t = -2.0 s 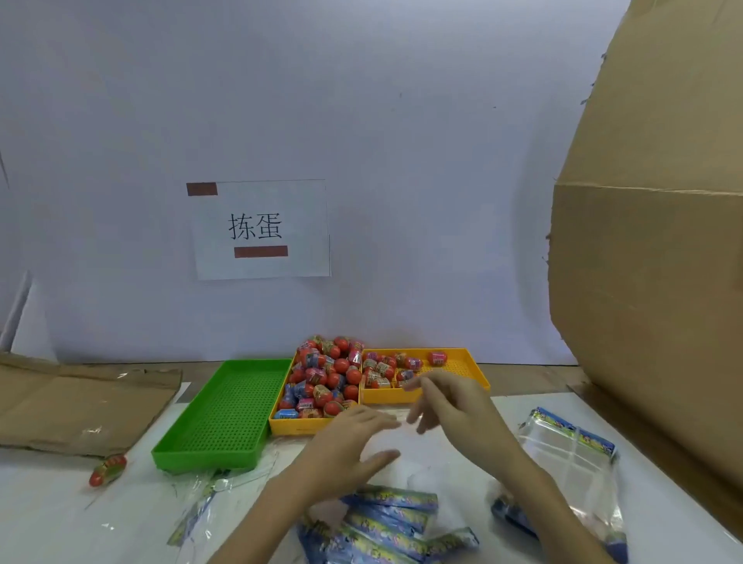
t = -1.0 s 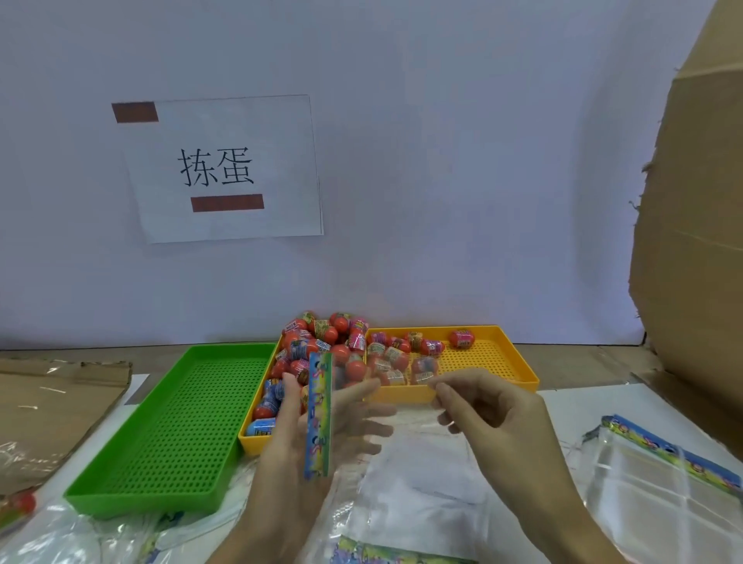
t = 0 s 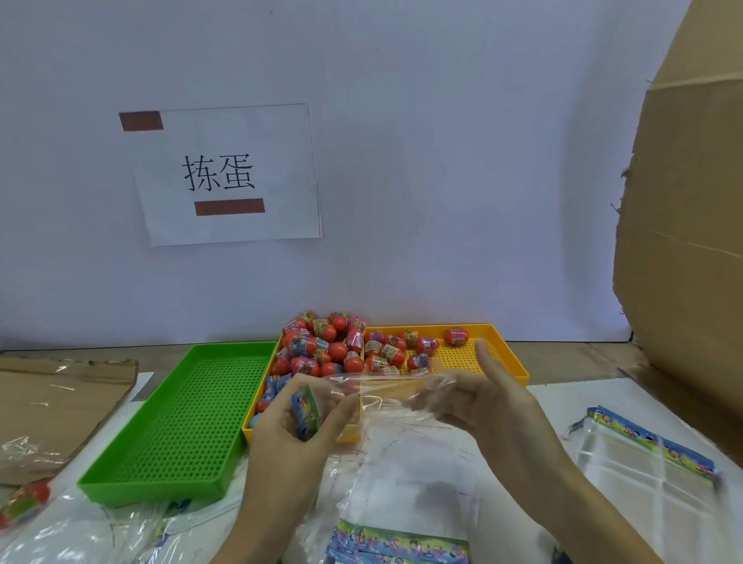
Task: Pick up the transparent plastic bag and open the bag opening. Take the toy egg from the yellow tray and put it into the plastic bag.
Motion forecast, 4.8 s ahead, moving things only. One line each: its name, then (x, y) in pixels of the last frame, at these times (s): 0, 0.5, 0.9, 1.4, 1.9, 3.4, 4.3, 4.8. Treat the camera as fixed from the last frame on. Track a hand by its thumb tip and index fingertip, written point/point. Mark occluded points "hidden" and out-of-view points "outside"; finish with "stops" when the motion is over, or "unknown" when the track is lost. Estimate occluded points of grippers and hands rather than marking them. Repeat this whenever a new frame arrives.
clear plastic bag with colorful header: (371, 401) (392, 453) (384, 436) (375, 458) (381, 445) (357, 456) (335, 427) (361, 453)
left hand: (357, 399)/(342, 406) (374, 433)/(384, 446) (390, 453)/(349, 351) (369, 435)/(384, 399) (382, 436)/(383, 384) (380, 456)/(375, 434) (346, 420)/(347, 417) (371, 440)/(364, 424)
right hand: (476, 341)/(415, 400) (412, 400)/(408, 405) (412, 402)/(404, 408) (377, 433)/(380, 396) (382, 430)/(393, 401) (377, 444)/(356, 436) (402, 332)/(397, 337) (405, 352)/(399, 343)

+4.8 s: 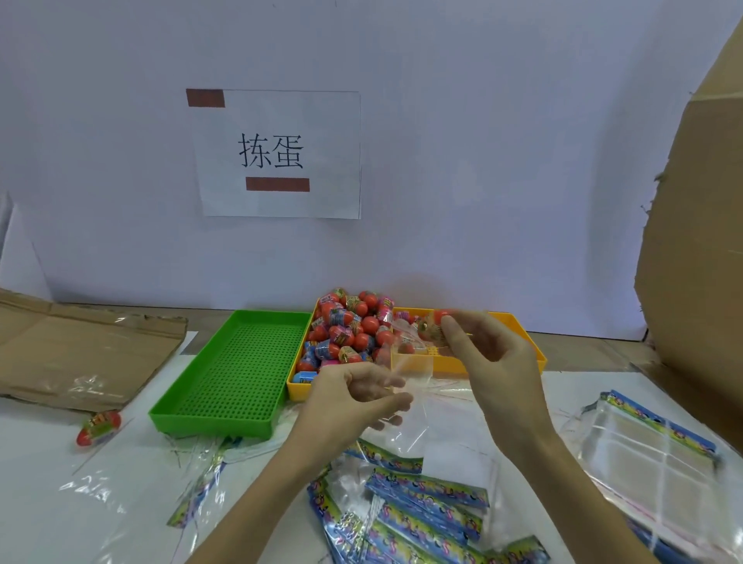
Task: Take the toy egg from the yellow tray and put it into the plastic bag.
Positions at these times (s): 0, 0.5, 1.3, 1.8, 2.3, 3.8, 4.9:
clear plastic bag with colorful header: (398, 407) (402, 404) (381, 398) (325, 360) (334, 362) (386, 404) (387, 414)
red toy egg with tan label: (435, 326) (400, 358) (359, 383) (329, 363) (335, 369) hidden (372, 424)
red toy egg with green label: hidden hidden hidden hidden (389, 349) (414, 346) (392, 411)
left hand: (408, 396)/(401, 384) (413, 384)/(403, 357) (399, 378)/(395, 361) (330, 333)/(319, 323) (341, 335)/(335, 328) (391, 361)/(400, 338) (399, 371)/(403, 358)
right hand: (449, 320)/(442, 313) (411, 356)/(409, 337) (392, 365)/(374, 369) (365, 382)/(345, 373) (392, 350)/(386, 335) (412, 356)/(404, 330) (396, 382)/(390, 379)

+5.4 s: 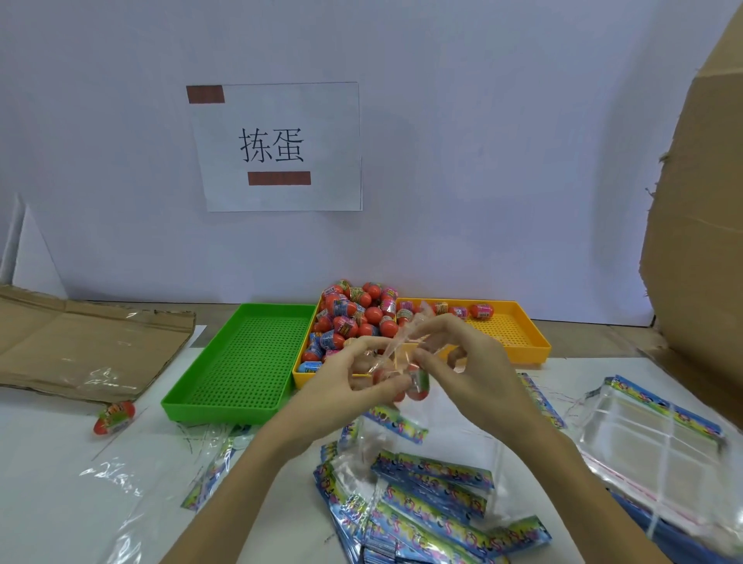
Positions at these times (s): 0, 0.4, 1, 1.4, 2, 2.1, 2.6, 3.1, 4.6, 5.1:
clear plastic bag with colorful header: (401, 378) (395, 367) (387, 371) (392, 370) (391, 382) (392, 384) (404, 400) (350, 355) (381, 377) (389, 370)
red toy egg with tan label: (389, 381) (384, 363) (382, 351) (391, 349) (385, 378) (385, 381) (399, 396) hidden hidden hidden
red toy egg with green label: (417, 383) (410, 383) (394, 374) (403, 374) (406, 386) (407, 388) (422, 409) (368, 373) (395, 394) (397, 390)
left hand: (408, 374)/(401, 344) (400, 386)/(391, 342) (373, 350)/(386, 338) (381, 346)/(383, 357) (384, 367)/(390, 361) (390, 360)/(389, 363) (399, 348)/(403, 363) (377, 361)/(364, 339) (409, 367)/(392, 339) (412, 374)/(397, 322)
right hand: (413, 352)/(413, 338) (405, 376)/(409, 346) (405, 381)/(406, 344) (413, 367)/(408, 342) (409, 366)/(392, 351) (408, 364)/(393, 350) (408, 365)/(403, 360) (423, 338)/(409, 331) (411, 345)/(402, 317) (405, 347)/(400, 322)

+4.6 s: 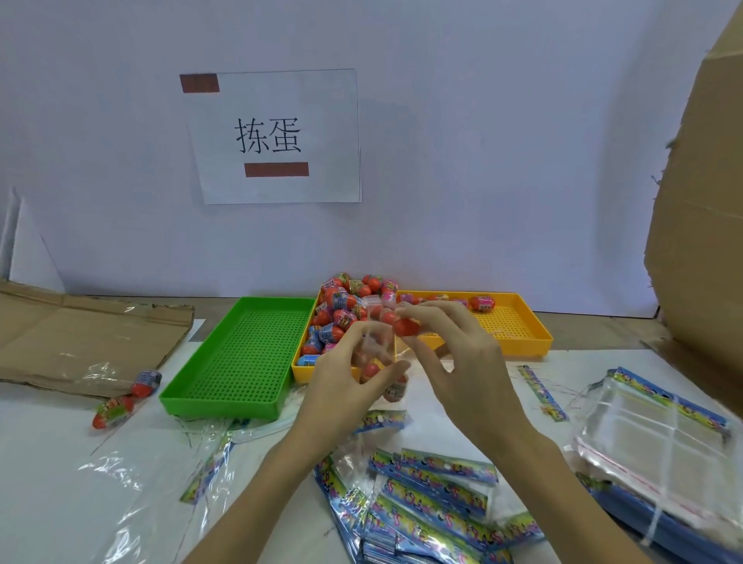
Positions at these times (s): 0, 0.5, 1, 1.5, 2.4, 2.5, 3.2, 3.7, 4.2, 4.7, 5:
clear plastic bag with colorful header: (381, 370) (388, 363) (392, 370) (395, 372) (311, 342) (311, 343) (382, 361) (384, 364) (387, 366) (385, 373) (380, 362)
red toy egg with green label: (395, 387) (396, 383) (401, 389) (400, 393) (326, 352) (328, 354) (394, 382) (396, 381) (394, 385) (387, 387) (385, 376)
red toy egg with gold label: (405, 326) (394, 331) (408, 321) (375, 358) (288, 332) (289, 334) (364, 355) (369, 356) (366, 353) hidden hidden
red toy egg with yellow label: hidden hidden hidden hidden (352, 344) (354, 345) (414, 316) (394, 320) (408, 312) (399, 319) (390, 331)
left hand: (409, 360)/(392, 332) (411, 367)/(397, 314) (401, 354)/(397, 313) (400, 352)/(399, 320) (306, 309)/(303, 312) (309, 310)/(306, 313) (397, 348)/(382, 331) (402, 356)/(388, 329) (393, 349)/(389, 324) (377, 336)/(378, 301) (382, 338)/(367, 298)
right hand: (410, 337)/(401, 309) (404, 340)/(400, 314) (414, 331)/(411, 308) (394, 348)/(380, 342) (359, 363)/(345, 335) (357, 369)/(341, 343) (411, 328)/(410, 299) (406, 335)/(397, 301) (415, 325)/(413, 294) (411, 331)/(399, 300) (403, 341)/(387, 310)

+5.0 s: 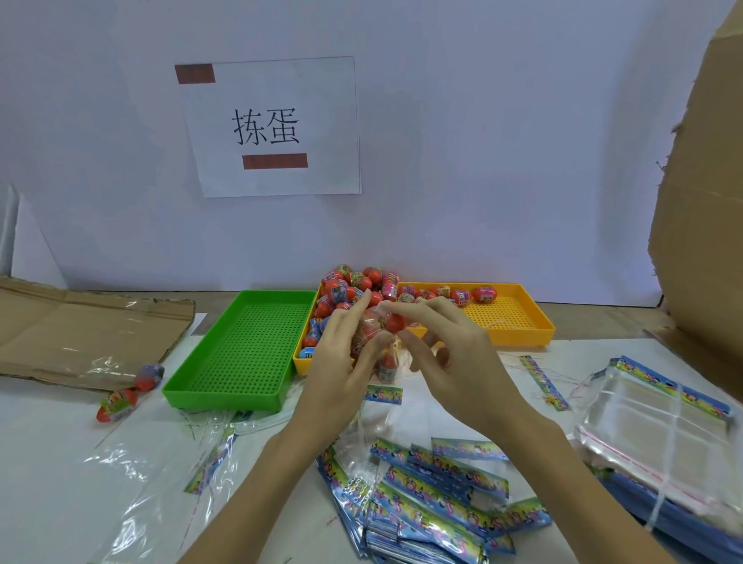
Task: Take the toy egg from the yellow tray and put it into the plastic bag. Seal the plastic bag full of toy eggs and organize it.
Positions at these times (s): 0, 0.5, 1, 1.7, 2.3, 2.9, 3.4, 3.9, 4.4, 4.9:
clear plastic bag with colorful header: (381, 354) (388, 353) (385, 366) (397, 373) (391, 377) (415, 393) (419, 401) (398, 393) (383, 373) (382, 373)
red toy egg with tan label: hidden hidden (379, 388) (391, 397) (387, 399) (411, 413) (416, 422) (392, 409) (378, 392) (377, 392)
red toy egg with green label: (387, 367) (395, 375) (405, 386) (417, 394) (410, 395) (437, 415) (441, 423) (418, 411) (402, 393) (402, 393)
red toy egg with gold label: hidden hidden (371, 365) (374, 370) (373, 372) (401, 384) (403, 392) (381, 380) (365, 366) (364, 367)
red toy egg with yellow label: (391, 322) (385, 337) (393, 353) (400, 364) (397, 366) (425, 384) (416, 382) (409, 380) (391, 364) (390, 365)
left hand: (383, 329)/(368, 290) (388, 330)/(384, 302) (380, 335)/(382, 336) (377, 328)/(391, 335) (365, 327)/(377, 327) (387, 338)/(410, 337) (392, 346)/(408, 343) (367, 339)/(385, 336) (351, 324)/(369, 323) (351, 324)/(369, 321)
right hand: (404, 331)/(388, 301) (390, 343)/(389, 330) (422, 304)/(431, 288) (406, 330)/(409, 347) (429, 323)/(434, 316) (406, 334)/(400, 316) (403, 338)/(400, 328) (472, 307)/(470, 309) (462, 341)/(464, 339) (422, 327)/(416, 327)

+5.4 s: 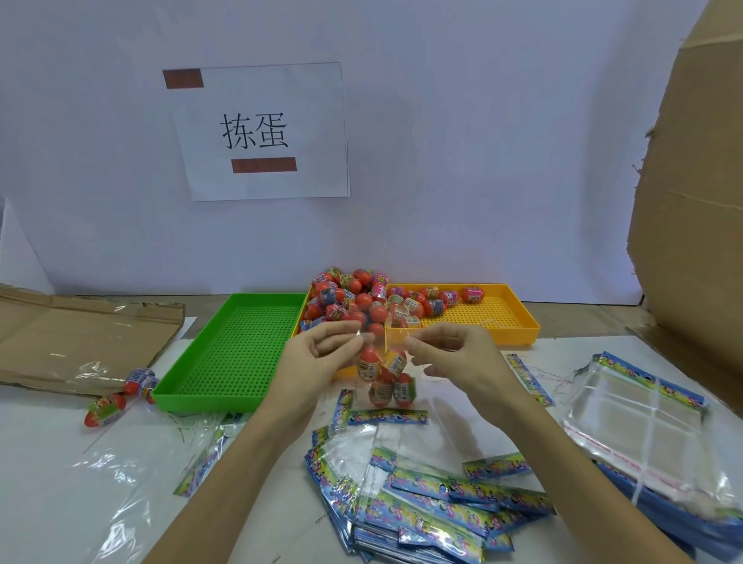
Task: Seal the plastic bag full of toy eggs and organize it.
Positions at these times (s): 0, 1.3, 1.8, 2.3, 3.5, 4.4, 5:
clear plastic bag with colorful header: (385, 374) (388, 382) (384, 373) (365, 368) (373, 367) (369, 374) (392, 351)
red toy egg with tan label: (381, 392) (385, 391) (384, 383) (370, 378) hidden hidden (383, 365)
red toy egg with green label: (404, 391) (408, 386) (403, 373) (382, 360) hidden hidden (408, 360)
red toy egg with gold label: (368, 365) (369, 369) (361, 375) (342, 376) hidden hidden (368, 341)
red toy egg with yellow label: (394, 365) (393, 365) (383, 361) (356, 355) (363, 351) (357, 362) (390, 335)
left hand: (360, 343)/(362, 327) (344, 355)/(356, 348) (359, 336)/(345, 340) (360, 327)/(359, 332) (363, 322)/(364, 324) (361, 315)/(359, 320) (363, 319)/(374, 331)
right hand: (405, 339)/(408, 342) (425, 345)/(408, 343) (415, 339)/(393, 342) (390, 345)/(384, 341) (383, 339)/(379, 336) (375, 329)/(366, 338) (414, 321)/(404, 323)

